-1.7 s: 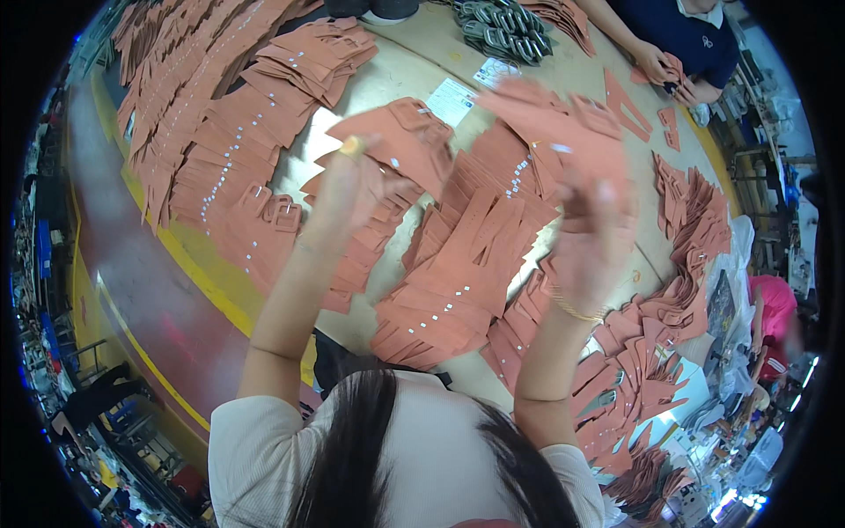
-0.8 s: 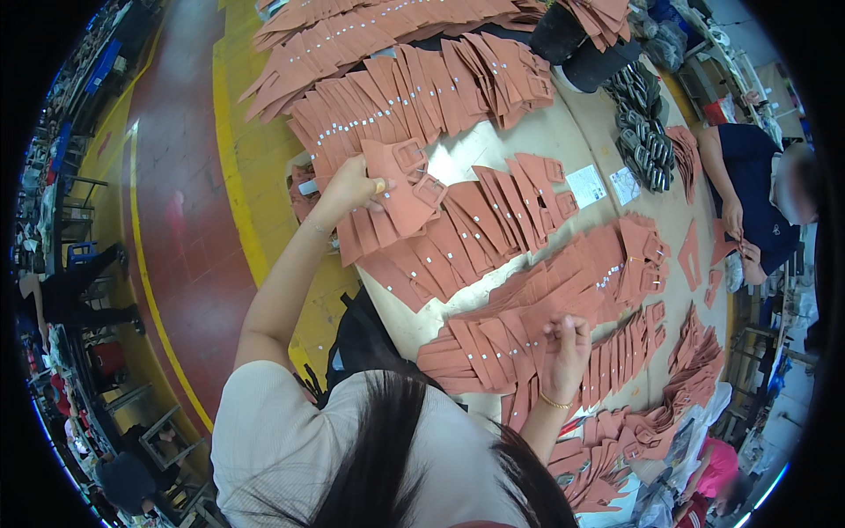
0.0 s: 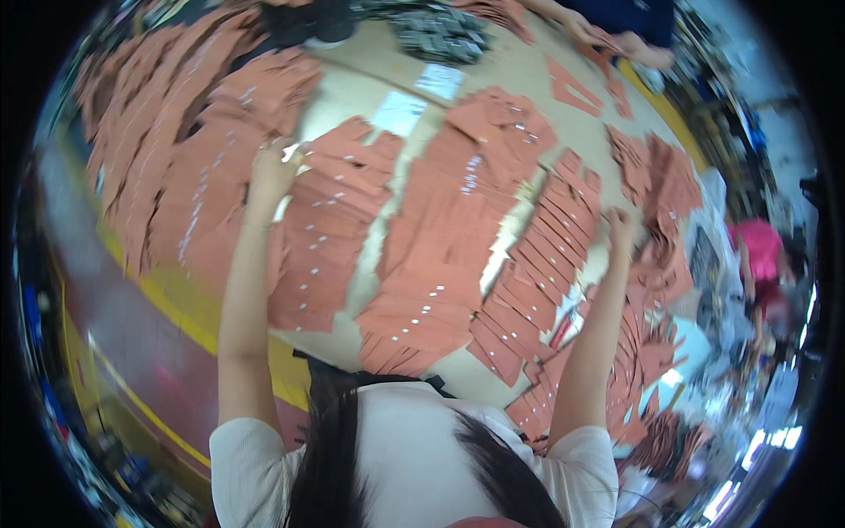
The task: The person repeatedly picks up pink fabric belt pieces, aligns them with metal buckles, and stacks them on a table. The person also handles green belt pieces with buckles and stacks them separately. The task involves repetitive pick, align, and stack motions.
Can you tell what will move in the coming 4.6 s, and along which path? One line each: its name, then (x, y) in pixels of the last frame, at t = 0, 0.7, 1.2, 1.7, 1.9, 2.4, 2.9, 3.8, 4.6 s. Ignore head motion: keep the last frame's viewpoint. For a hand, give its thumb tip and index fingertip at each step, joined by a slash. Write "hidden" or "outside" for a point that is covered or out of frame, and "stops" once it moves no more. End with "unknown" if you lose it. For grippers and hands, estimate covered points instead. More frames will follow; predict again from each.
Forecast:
pink belt piece with buckle: (253, 266) (240, 257) (230, 249) stops
pink belt piece with buckle: hidden hidden (352, 181) (244, 255) (246, 252) (257, 243) (289, 239) stops
pink belt piece with buckle: hidden (584, 180) (439, 167) (318, 253) (306, 262) (300, 252) (323, 248) (333, 242) (336, 241)
left hand: (301, 149)/(289, 141) (339, 114)/(351, 110) (290, 174)/(353, 151) (260, 256)/(275, 224) (249, 266)/(248, 228) (254, 250)/(239, 220) (212, 242)/(201, 224) (242, 250)/(229, 215) (249, 240)/(230, 213)
right hand: (609, 208)/(611, 208) (596, 177)/(603, 178) (470, 169)/(480, 166) (348, 246)/(358, 227) (346, 258)/(331, 252) (324, 257)/(324, 234) (332, 257)/(333, 243) (339, 249)/(339, 239) (339, 247)/(339, 237)

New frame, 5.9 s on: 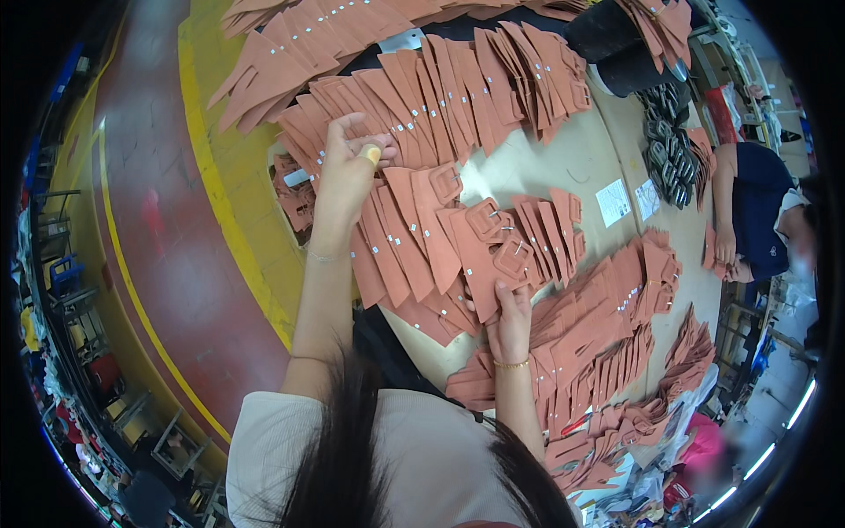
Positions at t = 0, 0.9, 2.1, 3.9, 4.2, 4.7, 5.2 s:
pink belt piece with buckle: (469, 238) (476, 243) (472, 258) stops
pink belt piece with buckle: (495, 268) (514, 269) (538, 300) (634, 357) (659, 358) (612, 170) (611, 174)
pink forked belt strap piece: hidden hidden (381, 130) (638, 140) (615, 165) (658, 85) (602, 160)
left hand: (379, 140)/(363, 118) (403, 120)/(391, 91) (395, 119)/(393, 103) (623, 130)/(609, 119) (608, 154)/(604, 147) (635, 53)/(622, 31) (588, 153)/(587, 137)
right hand: (503, 282)/(501, 268) (519, 277)/(526, 251) (539, 310)/(547, 280) (614, 362)/(627, 338) (640, 358)/(651, 337) (610, 179)/(613, 170) (613, 197)/(608, 192)

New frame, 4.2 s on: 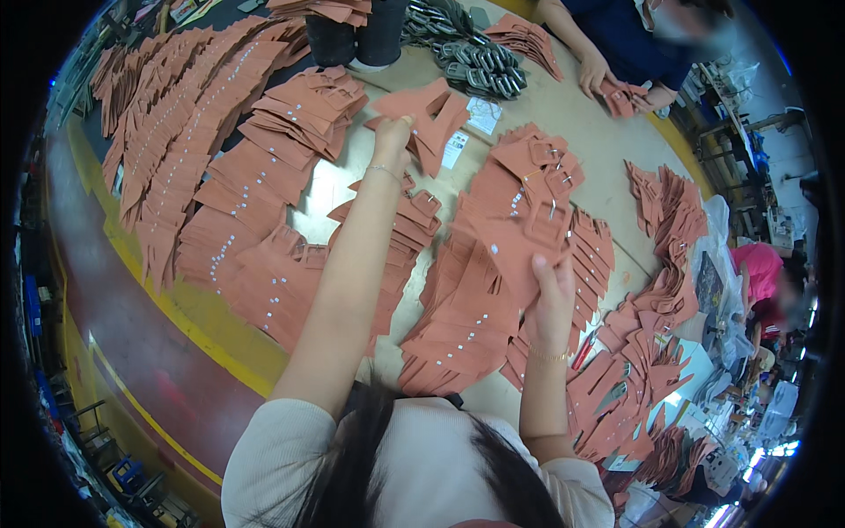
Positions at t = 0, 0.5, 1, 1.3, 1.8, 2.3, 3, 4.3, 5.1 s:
pink belt piece with buckle: (301, 280) (301, 280) (301, 280) (301, 280) (298, 273) (355, 87) (428, 120) (425, 127) (425, 127)
pink belt piece with buckle: (524, 242) (417, 123) (423, 126) (407, 119) (407, 119) hidden hidden hidden hidden
pink forked belt strap piece: (422, 116) (279, 74) (415, 122) (400, 134) (400, 134) (400, 134) hidden hidden hidden
left hand: (412, 113)/(410, 110) (271, 67)/(265, 58) (402, 126)/(397, 114) (375, 148)/(345, 136) (284, 263)/(286, 280) (355, 106)/(344, 122) (419, 133)/(411, 139) (229, 261)/(235, 247) (229, 261)/(236, 248)
right hand: (537, 254)/(544, 226) (429, 130)/(432, 120) (452, 140)/(446, 139) (456, 142)/(462, 126) (436, 179)/(426, 166) (483, 195)/(473, 183) (477, 205)/(465, 189) (405, 246)/(398, 239) (407, 252)/(401, 243)

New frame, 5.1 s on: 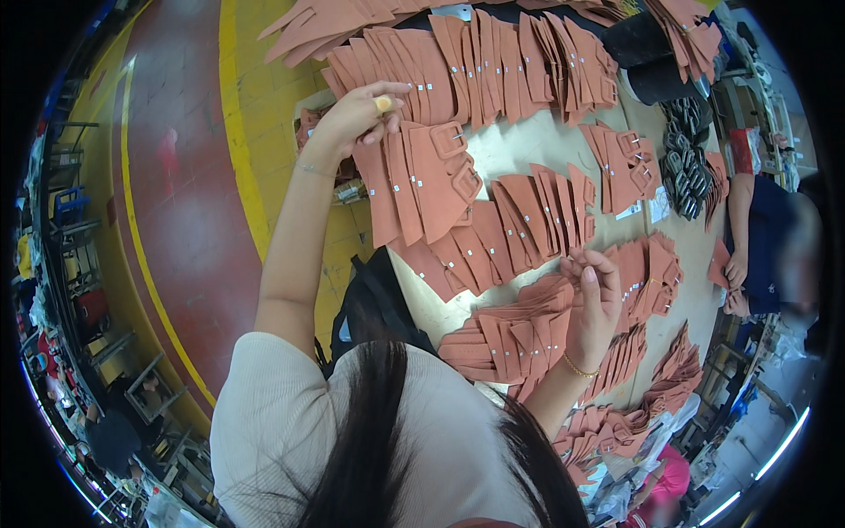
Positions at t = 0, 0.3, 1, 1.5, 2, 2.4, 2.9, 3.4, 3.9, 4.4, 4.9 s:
pink forked belt strap piece: hidden hidden hidden (507, 63) (496, 63) (444, 9) (625, 118) (678, 177) (713, 196) (731, 222) (763, 263)
pink forked belt strap piece: hidden hidden hidden hidden (460, 60) (411, 13) (504, 102) (530, 133) (598, 167) (647, 188) (670, 181)
pink forked belt strap piece: hidden hidden hidden hidden (448, 64) (391, 18) (476, 117) (508, 141) (583, 177) (632, 193) (654, 184)
left hand: (396, 100)/(406, 94) (398, 95)/(411, 93) (443, 70)/(430, 71) (460, 71)/(458, 58) (476, 50)/(467, 26) outside (498, 51)/(491, 24) (479, 24)/(509, 40) (606, 128)/(606, 103) (656, 146)/(659, 122) (701, 148)/(702, 133)
right hand: (588, 269)/(585, 255) (587, 271)/(583, 255) (572, 260)/(569, 244) (473, 84)/(499, 72) (496, 83)/(507, 85) (485, 87)/(502, 79) (558, 123)/(539, 88) (578, 152)/(590, 127) (629, 181)/(641, 162) (673, 203)/(680, 191) (691, 213)/(687, 194)

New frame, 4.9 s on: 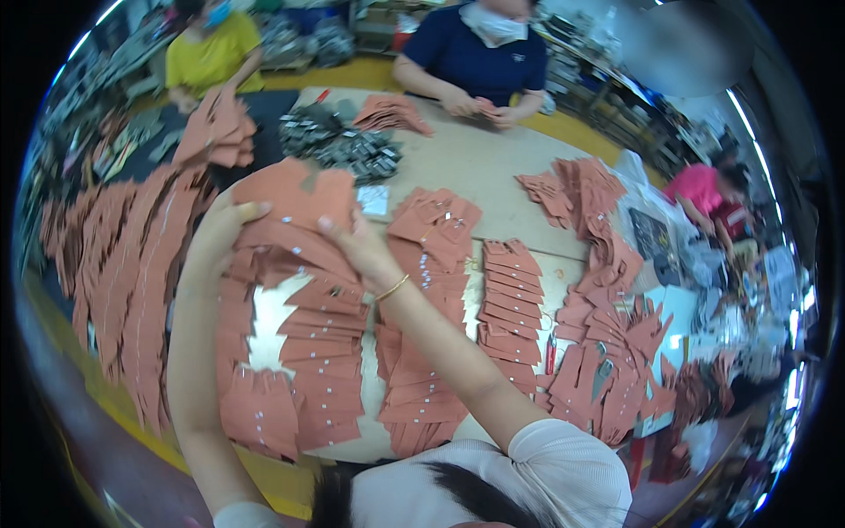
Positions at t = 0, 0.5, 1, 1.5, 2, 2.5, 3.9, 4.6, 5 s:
pink belt piece with buckle: (275, 416) (275, 416) (275, 416) (275, 416) (270, 412) (247, 277) (330, 237) stops
pink forked belt strap piece: (301, 198) (397, 240) (300, 212) (304, 244) (252, 309) (252, 309) hidden hidden hidden
pink forked belt strap piece: (296, 234) (151, 219) (88, 319) (97, 416) (107, 425) (114, 424) (156, 387) (158, 390) (196, 309)
pink forked belt strap piece: (293, 253) (158, 265) (113, 365) (131, 442) (144, 451) (151, 460) (196, 402) (205, 401) (185, 385)
left hand: (264, 202)/(266, 183) (101, 246)/(102, 238) (64, 368)/(65, 354) (92, 461)/(87, 445) (102, 467)/(98, 453) (104, 471)/(104, 456) (141, 385)/(120, 354) (155, 388)/(146, 364) (146, 394)/(142, 379)
right hand: (322, 220)/(328, 200) (362, 243)/(362, 212) (328, 195)/(327, 172) (337, 229)/(351, 206) (269, 418)/(263, 398) (271, 267)/(271, 259) (231, 331)/(223, 361) (229, 348)/(229, 355) (247, 293)/(261, 293)

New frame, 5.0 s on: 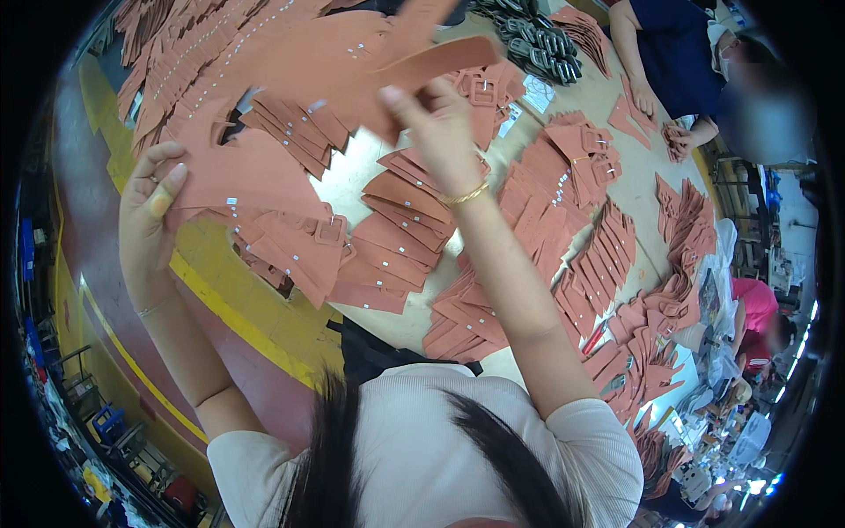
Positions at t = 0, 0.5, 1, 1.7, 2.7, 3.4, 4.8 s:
pink belt piece with buckle: (312, 253) (312, 253) (305, 247) (445, 86) (457, 101) (457, 101) hidden
pink forked belt strap piece: (354, 69) (457, 86) (446, 81) (446, 81) (446, 81) (446, 81) hidden
pink forked belt strap piece: (238, 174) (166, 198) (166, 212) (167, 207) (317, 238) (307, 239) hidden
left hand: (178, 171)/(182, 150) (114, 214)/(113, 198) (111, 237)/(111, 218) (120, 227)/(111, 198) (287, 236)/(283, 222) (281, 238)/(278, 226) (281, 219)/(270, 204)
right hand: (389, 99)/(402, 108) (474, 107)/(508, 104) (299, 254)/(300, 238) (451, 108)/(454, 102) (377, 208)/(376, 205) (364, 246)/(366, 244) (346, 297)/(344, 284)

